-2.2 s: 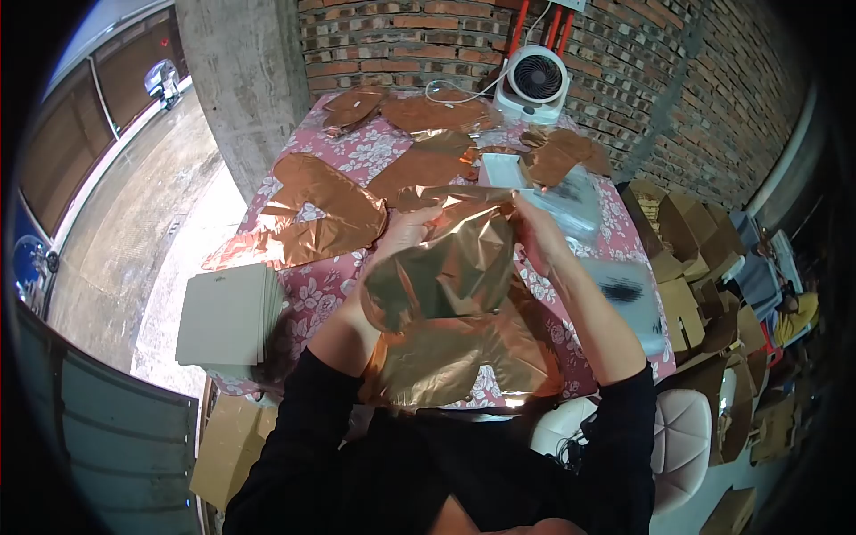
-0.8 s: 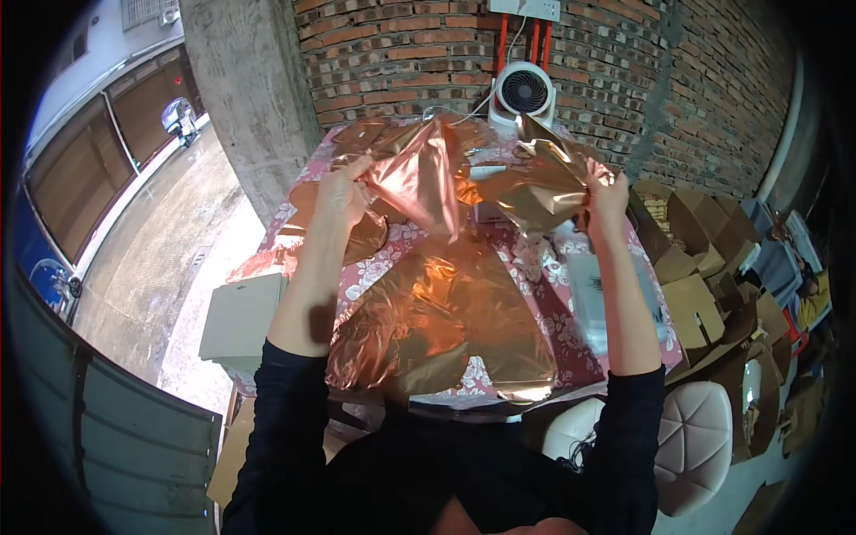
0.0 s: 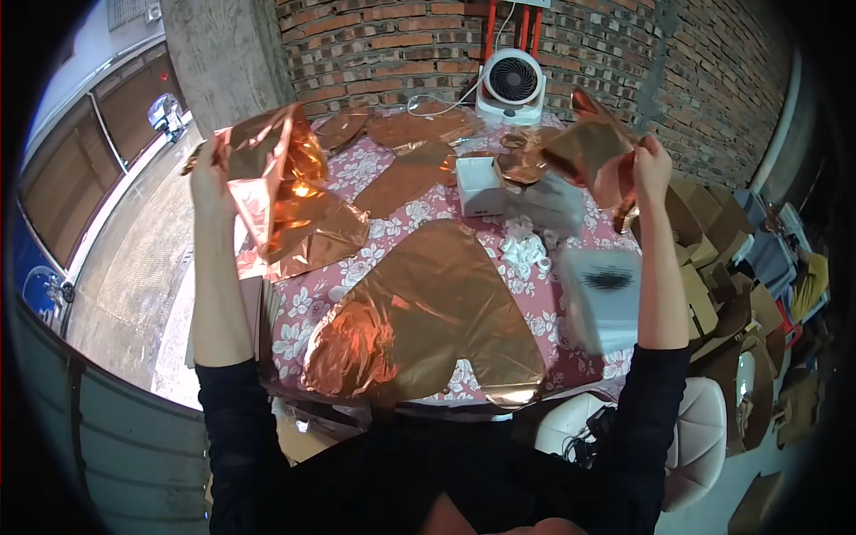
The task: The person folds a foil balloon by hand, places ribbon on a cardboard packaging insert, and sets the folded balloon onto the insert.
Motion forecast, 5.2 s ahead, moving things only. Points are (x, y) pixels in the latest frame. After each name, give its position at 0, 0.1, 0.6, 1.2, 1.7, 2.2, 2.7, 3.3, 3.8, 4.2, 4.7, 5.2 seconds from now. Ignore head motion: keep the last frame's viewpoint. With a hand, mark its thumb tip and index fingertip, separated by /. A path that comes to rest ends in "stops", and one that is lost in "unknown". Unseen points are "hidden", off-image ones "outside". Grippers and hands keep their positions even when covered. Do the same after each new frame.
copper foil letter balloon with rounded arms: (267, 167) (253, 188) (238, 223) (284, 223) (381, 222) (399, 259) (438, 272) (426, 290) (403, 317) (394, 323) (411, 331) (409, 334)
crumpled copper foil balloon: (598, 158) (614, 158) (528, 151) (518, 155) stops
left hand: (209, 137)/(218, 134) (195, 146)/(202, 146) (183, 184)/(190, 181) (229, 165)/(236, 164) (323, 142)/(332, 142) (350, 201)/(364, 184) (359, 338)/(364, 331) (281, 305)/(344, 319) (331, 348)/(330, 356) (331, 343)/(331, 350) (346, 346)/(347, 354) (346, 336)/(340, 349)
right hand: (640, 146)/(639, 138) (643, 138)/(647, 128) (538, 121)/(531, 120) (517, 145)/(510, 166) (498, 155)/(454, 222) (439, 177)/(431, 180) (480, 138)/(473, 153) (481, 179)/(476, 194) (462, 219)/(464, 234) (488, 225)/(491, 241) (510, 264)/(504, 274) (513, 278)/(506, 289)

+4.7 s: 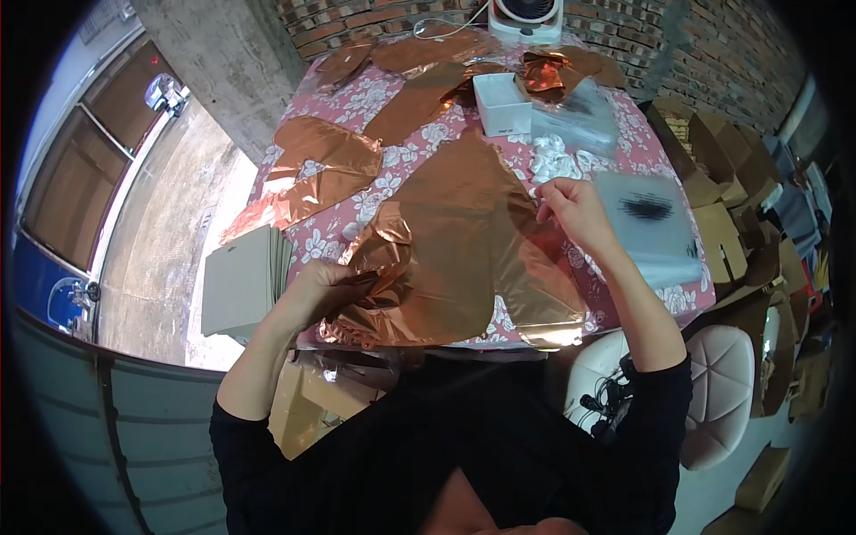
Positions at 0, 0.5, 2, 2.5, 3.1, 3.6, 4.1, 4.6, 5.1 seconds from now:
copper foil letter balloon with rounded arms: (435, 267) (432, 271) (420, 271) (403, 271) (404, 275) (408, 273) (418, 265) (431, 269) (433, 271)
left hand: (362, 291)/(364, 300) (361, 279)/(356, 294) (366, 297)/(366, 300) (318, 295)/(310, 306) (359, 334)/(372, 348) (361, 323)/(366, 329) (375, 325)/(379, 321) (410, 350)/(416, 309) (395, 337)/(384, 272)
right hand: (544, 186)/(537, 197) (548, 202)/(541, 215) (430, 292)/(438, 236) (428, 317)/(427, 252) (427, 331)/(425, 253) unknown

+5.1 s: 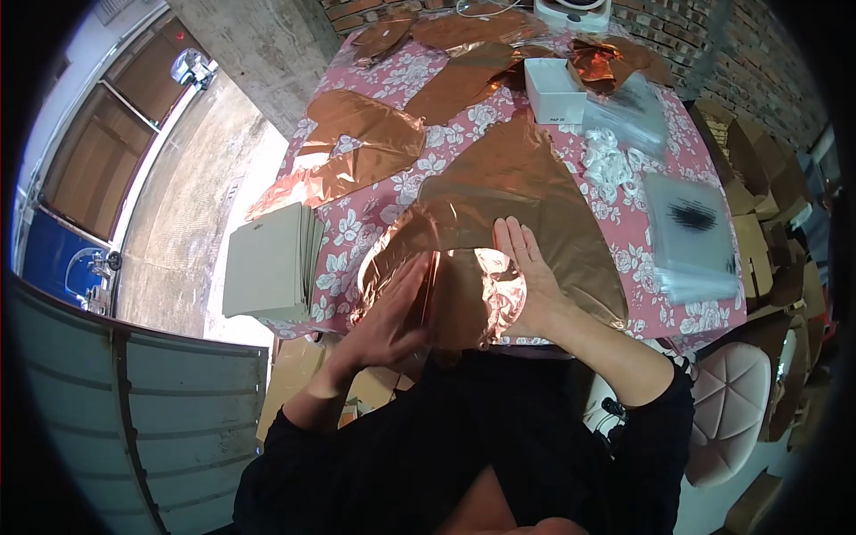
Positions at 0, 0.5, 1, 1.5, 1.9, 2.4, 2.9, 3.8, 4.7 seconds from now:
copper foil letter balloon with rounded arms: (479, 265) (478, 264) (469, 263) (465, 264) (475, 264) (479, 262) (480, 264) (473, 263) (457, 274)
left hand: (434, 334)/(427, 263) (472, 341)/(426, 281) (441, 323)/(403, 285) (422, 318)/(402, 299) (427, 326)/(418, 299) (452, 320)/(442, 300) (455, 315)/(455, 265) (440, 327)/(415, 291) (416, 340)/(401, 305)

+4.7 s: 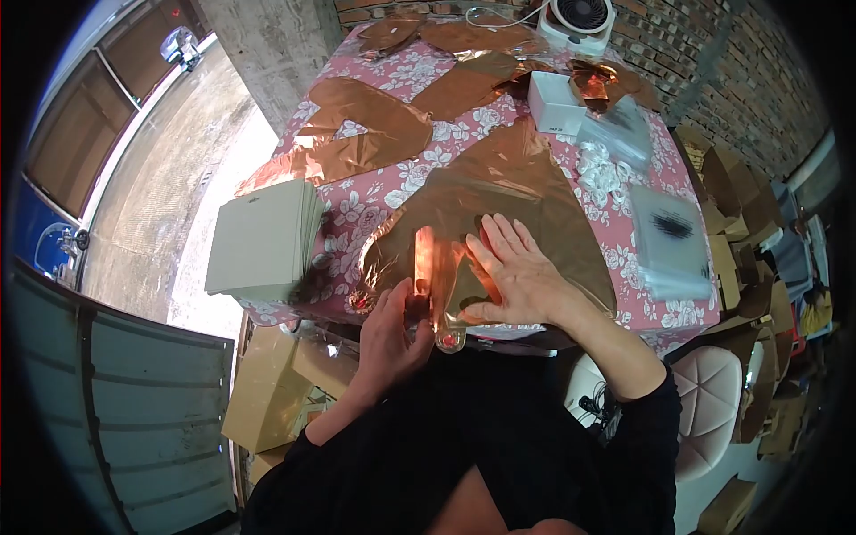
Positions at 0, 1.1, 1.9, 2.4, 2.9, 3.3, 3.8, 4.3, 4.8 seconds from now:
copper foil letter balloon with rounded arms: (468, 257) (475, 252) (476, 246) (484, 251) (486, 249) (494, 249) stops
left hand: (424, 320)/(411, 285) (402, 285)/(401, 297) (404, 284)/(398, 307) (410, 287)/(409, 306) (414, 280)/(419, 292) (463, 308)/(461, 291) (452, 295)/(464, 257) (475, 307)/(471, 254) (479, 314)/(474, 255)
right hand: (471, 310)/(475, 237) (509, 259)/(511, 223) (470, 299)/(470, 252) (467, 311)/(463, 260) (464, 317)/(468, 254) (468, 317)/(473, 255) (466, 295)/(477, 246) (471, 307)/(483, 250) (592, 253)/(601, 217)

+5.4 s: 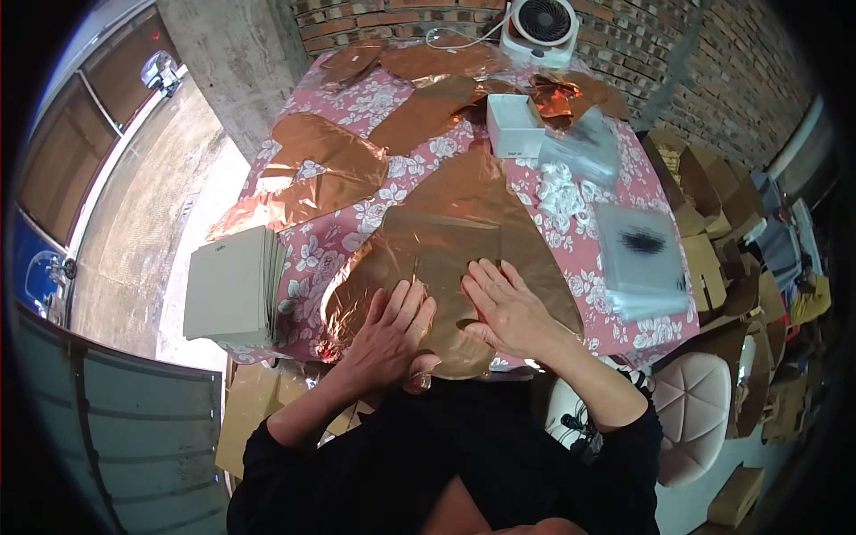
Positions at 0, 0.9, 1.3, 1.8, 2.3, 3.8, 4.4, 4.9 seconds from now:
copper foil letter balloon with rounded arms: (445, 292) (448, 286) (463, 288) (458, 293) (447, 290) (460, 289) stops
large A-shaped copper foil balloon: (475, 221) (475, 221) (475, 221) (475, 221) (475, 221) (475, 221) (475, 221) (494, 254)
left hand: (439, 364)/(428, 302) (431, 340)/(425, 291) (512, 175)/(506, 164) (489, 141)/(479, 145) (353, 277)/(337, 271) (420, 209)/(399, 224) (420, 208)/(396, 213) (362, 261)/(347, 266)
right hand: (469, 329)/(472, 279) (446, 342)/(450, 281) stops

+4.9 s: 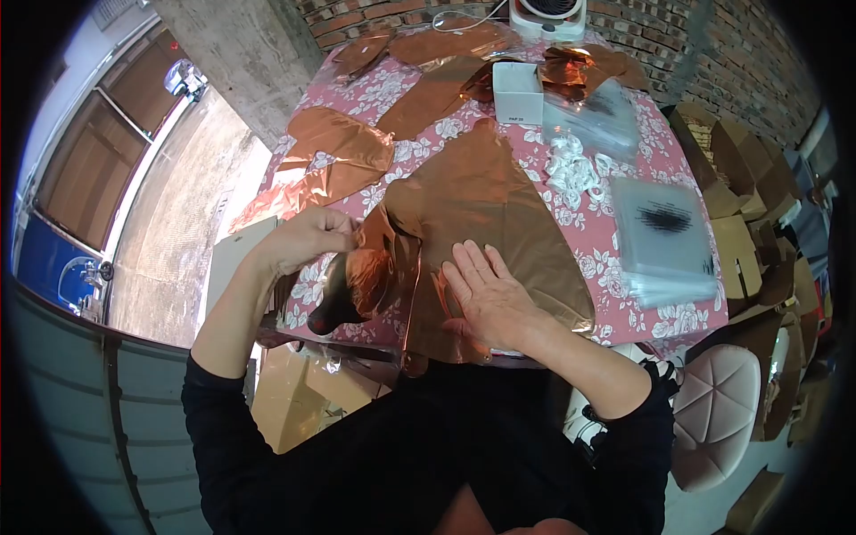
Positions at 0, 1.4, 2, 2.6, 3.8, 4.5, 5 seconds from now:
large A-shaped copper foil balloon: (468, 230) (487, 239) (467, 238) (449, 246) (456, 232) (465, 243) (478, 253)
left hand: (355, 244)/(341, 249) (454, 239)/(454, 191) (451, 262)/(452, 189) (436, 255)/(434, 202) (443, 311)/(451, 232) stops
right hand: (446, 323)/(451, 263) (459, 337)/(434, 279) (500, 315)/(498, 274) (469, 336)/(466, 293) (415, 203)/(423, 176) (582, 355)/(581, 381) (579, 339)/(568, 351)

